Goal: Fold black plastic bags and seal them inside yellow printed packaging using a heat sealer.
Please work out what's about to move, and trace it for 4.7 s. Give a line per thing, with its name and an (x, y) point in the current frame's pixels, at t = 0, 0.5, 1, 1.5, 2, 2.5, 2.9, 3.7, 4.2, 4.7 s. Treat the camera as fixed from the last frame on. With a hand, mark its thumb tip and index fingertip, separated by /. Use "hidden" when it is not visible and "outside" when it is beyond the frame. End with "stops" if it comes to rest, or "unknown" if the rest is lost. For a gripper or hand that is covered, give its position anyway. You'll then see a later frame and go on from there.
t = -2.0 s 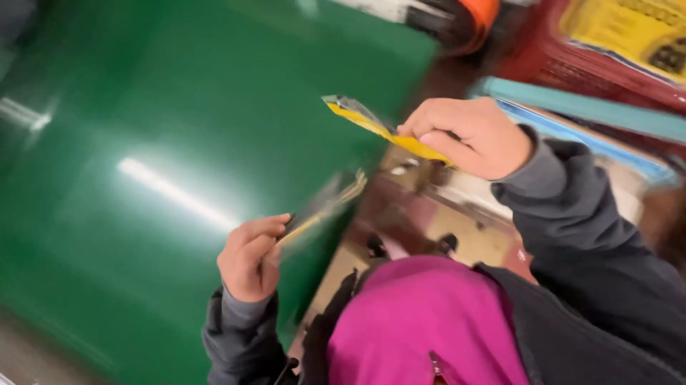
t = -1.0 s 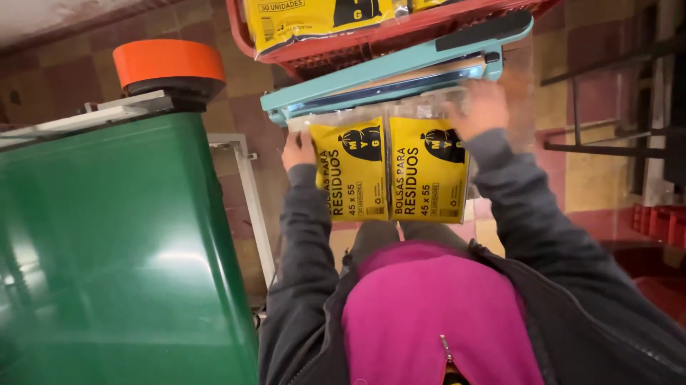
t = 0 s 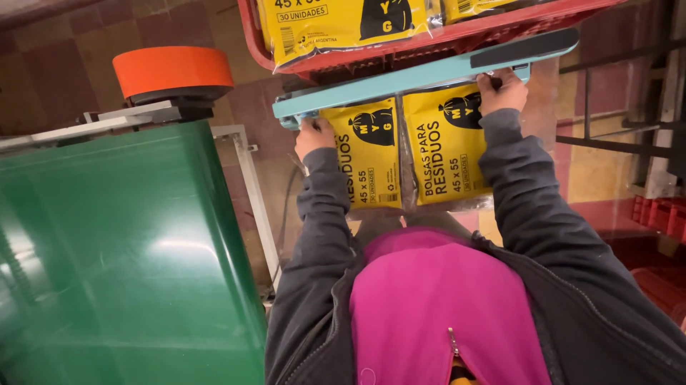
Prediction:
light blue heat sealer with lever: (413, 81) (413, 81) (413, 81) (413, 81) (401, 84) stops
left hand: (318, 118)/(316, 122) (335, 127)/(319, 119) (396, 144)/(387, 112) (401, 147)/(393, 115) (435, 157)/(434, 118) (432, 166)/(427, 125) (390, 213)/(376, 173) (356, 188)/(346, 169) (348, 162)/(312, 144) (347, 160)/(318, 146)
right hand: (480, 75)/(488, 71) (447, 120)/(464, 96) (402, 154)/(408, 113) (410, 149)/(417, 113) (439, 64)/(448, 52) (433, 75)/(438, 59) (431, 69)/(441, 51) (432, 71)/(443, 55) (431, 71)/(444, 56) (424, 81)/(436, 63)

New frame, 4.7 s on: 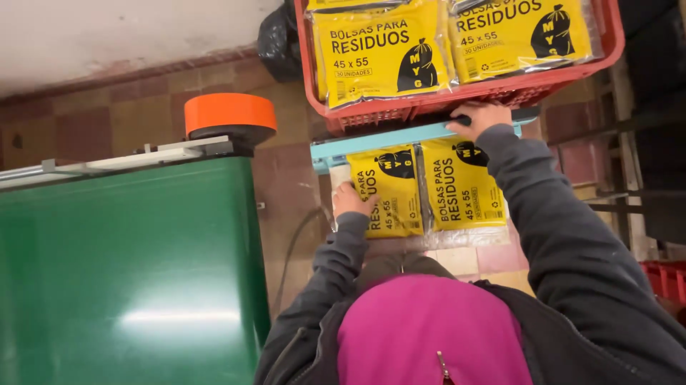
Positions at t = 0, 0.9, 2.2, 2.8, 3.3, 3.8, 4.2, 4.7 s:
yellow printed pack of bags: (385, 192) (399, 193) outside outside hidden hidden hidden hidden
yellow printed pack of bags: (463, 184) (498, 191) (502, 32) (502, 32) hidden hidden hidden hidden
left hand: (377, 195)/(351, 183) (384, 205)/(373, 197) outside (391, 194)/(383, 174) outside outside outside outside
right hand: (447, 127)/(455, 115) (518, 196)/(519, 184) (562, 74)/(553, 59) (478, 86)/(474, 67) (333, 337)/(323, 340) outside/(292, 383) outside outside

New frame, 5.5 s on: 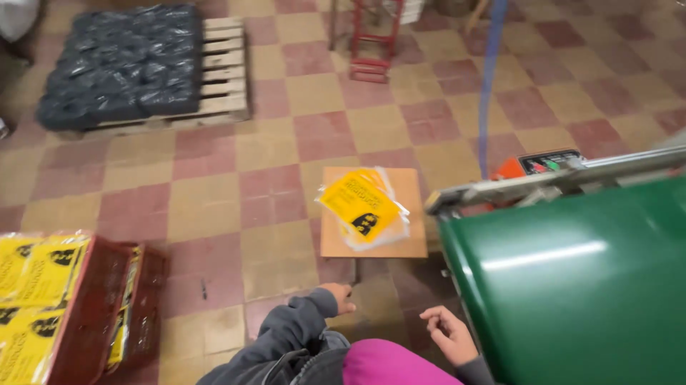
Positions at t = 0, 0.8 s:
left hand: (353, 310)/(346, 296) (205, 236)/(206, 233)
right hand: (432, 331)/(424, 318) (292, 177)/(290, 172)

